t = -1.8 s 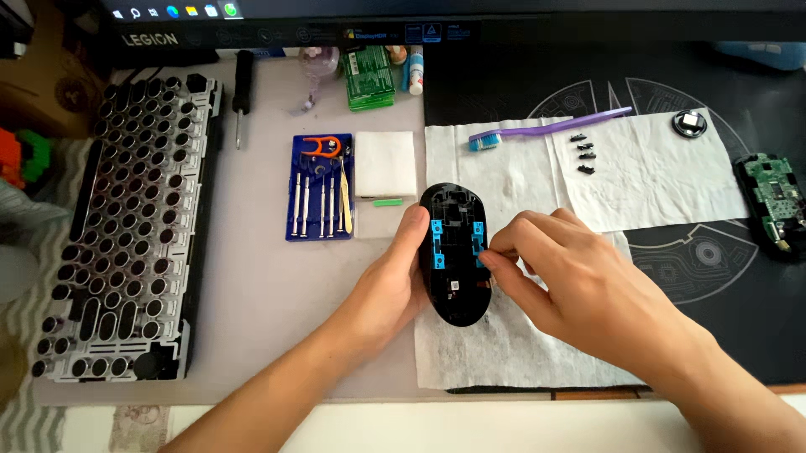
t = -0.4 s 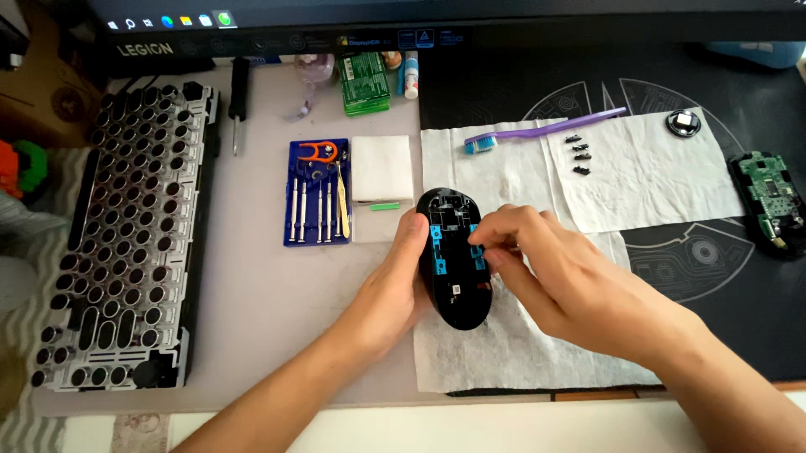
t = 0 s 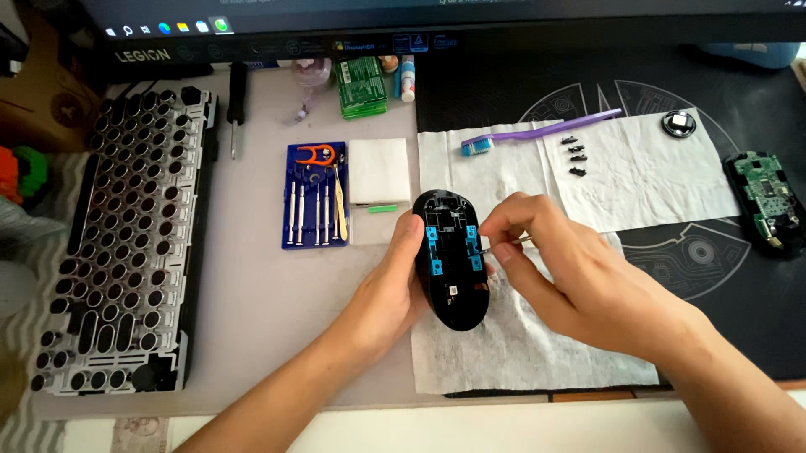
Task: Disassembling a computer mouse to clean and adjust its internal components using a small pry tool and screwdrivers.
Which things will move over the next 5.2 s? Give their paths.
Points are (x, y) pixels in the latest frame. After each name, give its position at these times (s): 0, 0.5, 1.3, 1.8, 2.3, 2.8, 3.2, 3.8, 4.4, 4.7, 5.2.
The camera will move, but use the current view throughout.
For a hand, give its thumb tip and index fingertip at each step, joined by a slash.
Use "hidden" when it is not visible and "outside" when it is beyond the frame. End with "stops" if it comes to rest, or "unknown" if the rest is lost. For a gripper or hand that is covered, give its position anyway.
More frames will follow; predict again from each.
black mouse shell with blue inserts: (451, 259) (395, 232) (273, 176) (261, 168) (276, 170) (323, 180) (396, 216) (440, 198) (423, 196) (427, 201) (436, 208)
small silver precision screwdriver: (506, 242) (528, 222) (370, 212) (371, 222) (372, 233) (386, 241) (430, 236) (495, 230) (499, 252) (504, 257) (495, 252)
left hand: (414, 219)/(463, 226) (356, 187)/(420, 182) (307, 226)/(218, 86) (220, 126)/(241, 121) (211, 131)/(287, 135) (274, 142)/(341, 147) (336, 188)/(422, 179) (390, 174)/(459, 169) (372, 176)/(455, 172) (378, 178)/(454, 168) (390, 182)/(465, 178)
right hand: (504, 252)/(497, 242) (536, 222)/(547, 208) (372, 216)/(357, 198) (368, 217)/(349, 205) (378, 229)/(361, 219) (379, 252)/(364, 235) (443, 222)/(437, 218) (512, 224)/(524, 227) (488, 254)/(494, 253) (488, 259)/(498, 256) (478, 255)/(490, 253)

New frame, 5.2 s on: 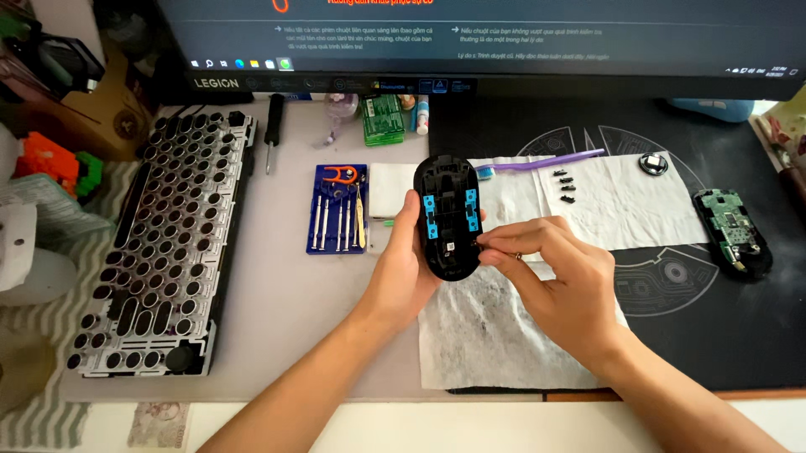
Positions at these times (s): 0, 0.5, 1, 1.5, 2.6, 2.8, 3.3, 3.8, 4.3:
left hand: (412, 193)/(473, 195) (414, 194)/(474, 194) (415, 197)/(477, 201) (421, 216)/(452, 192) (431, 208)/(449, 186) stops
right hand: (485, 253)/(494, 251) (487, 250)/(492, 249) (487, 247)/(497, 250) (497, 238)/(496, 251) (499, 248)/(490, 232) (503, 247)/(497, 230) (500, 248)/(492, 234) (489, 248)/(476, 237) (492, 249)/(480, 234)

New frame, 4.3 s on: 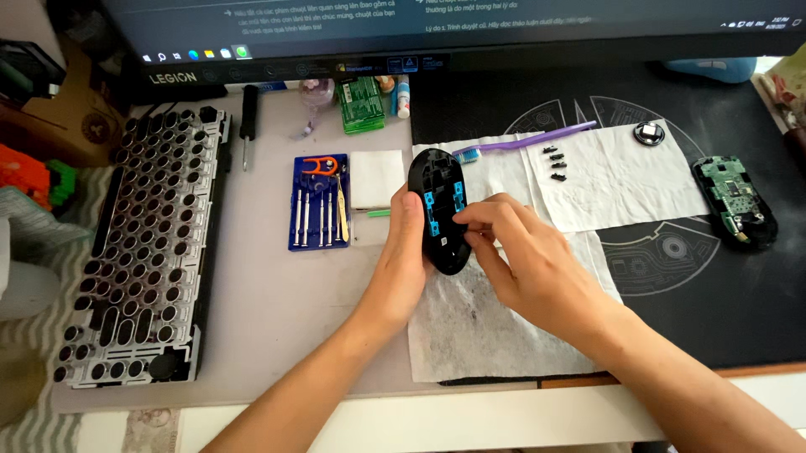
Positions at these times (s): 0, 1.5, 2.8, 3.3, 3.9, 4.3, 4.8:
black mouse shell with blue inserts: (440, 211) (366, 186) (440, 219) (449, 230) stops
small silver precision screwdriver: (476, 230) (498, 227) (512, 209) (478, 247) (469, 249) stops
left hand: (412, 197)/(429, 170) (375, 196)/(385, 158) (403, 190)/(466, 190) (421, 197)/(467, 202) (423, 199)/(473, 209) stops
right hand: (476, 235)/(461, 221) (499, 230)/(492, 222) (515, 220)/(503, 202) (473, 247)/(473, 243) (463, 248)/(463, 246) (459, 248)/(463, 245) (455, 251)/(464, 250)

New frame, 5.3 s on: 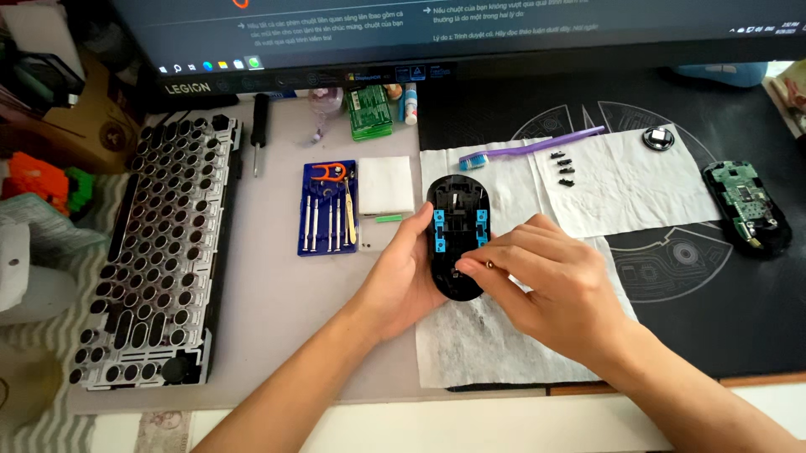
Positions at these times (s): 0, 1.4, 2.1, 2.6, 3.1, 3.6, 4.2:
small silver precision screwdriver: (476, 266) hidden (500, 224) (476, 231) (472, 231) (469, 237) (468, 238)
right hand: (463, 268)/(474, 264) (497, 255)/(453, 256) (502, 227)/(486, 216) (474, 232)/(467, 231) (466, 235)/(466, 233) (463, 242)/(469, 239) (458, 244)/(473, 245)

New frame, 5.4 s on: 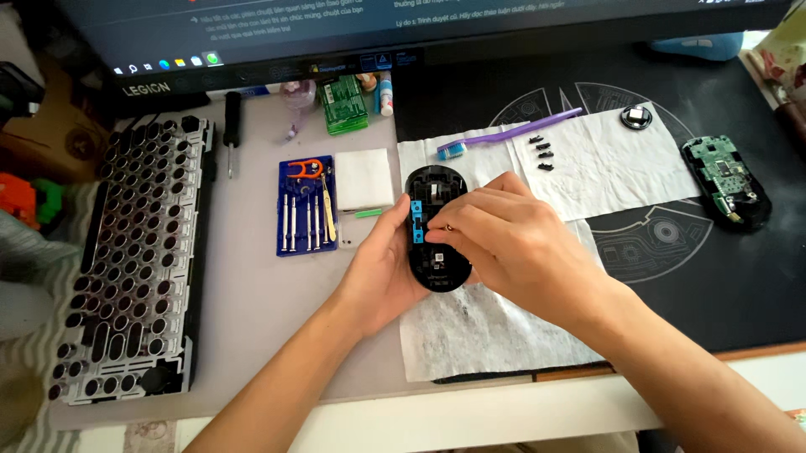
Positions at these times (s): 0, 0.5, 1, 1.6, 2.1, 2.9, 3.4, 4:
black mouse shell with blue inserts: (437, 228) (434, 230) (435, 236) (433, 235) (435, 236) (429, 229) (419, 221) (372, 195)
small silver precision screwdriver: (443, 229) hidden hidden hidden hidden (502, 190) (491, 201) (483, 205)
left hand: (410, 197)/(463, 198) (409, 198)/(460, 201) (410, 195)/(450, 206) (407, 196)/(450, 205) (414, 200)/(456, 209) (401, 194)/(457, 202) (408, 203)/(443, 193) (421, 224)/(398, 180)
right hand: (445, 229)/(440, 232) (466, 242)/(434, 237) (436, 228)/(417, 222) (473, 246)/(421, 232) (484, 245)/(423, 235) (506, 189)/(511, 169) (495, 202)/(504, 181) (489, 205)/(498, 187)

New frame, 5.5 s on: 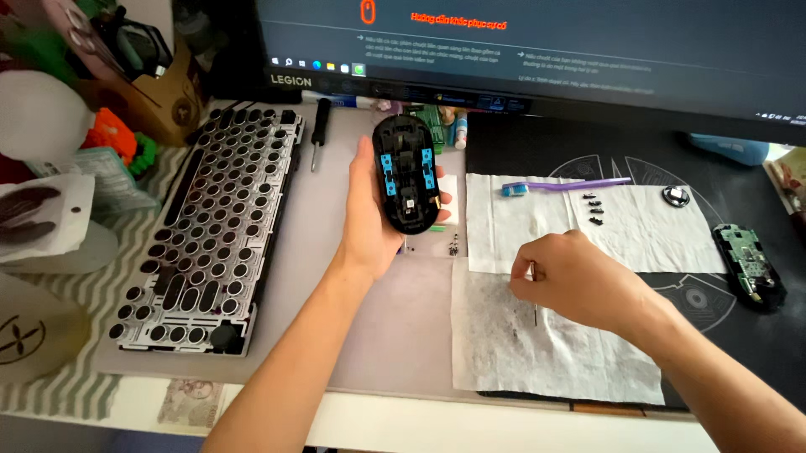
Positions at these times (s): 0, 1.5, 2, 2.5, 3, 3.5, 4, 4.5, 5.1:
black mouse shell with blue inserts: (408, 174) (395, 167) (403, 172) (408, 174) (410, 176) (413, 178) (416, 178) (423, 182) (458, 191)
small silver precision screwdriver: (533, 287) (486, 197) (431, 192) (425, 195) (431, 194) (433, 193) (437, 192) (433, 192) (472, 214)
left hand: (362, 135)/(427, 150) (347, 137)/(416, 142) (353, 142)/(411, 146) (357, 145)/(411, 138) (359, 140)/(417, 140) (362, 145)/(415, 145) (366, 153)/(419, 148) (411, 147)/(419, 141) (449, 192)/(468, 175)
right hand: (514, 284)/(525, 290) (455, 212)/(452, 219) (429, 194)/(423, 190) (421, 195)/(415, 195) (427, 194)/(421, 194) (429, 194)/(421, 193) (436, 192)/(428, 193) (429, 192)/(421, 195) (467, 217)/(463, 221)

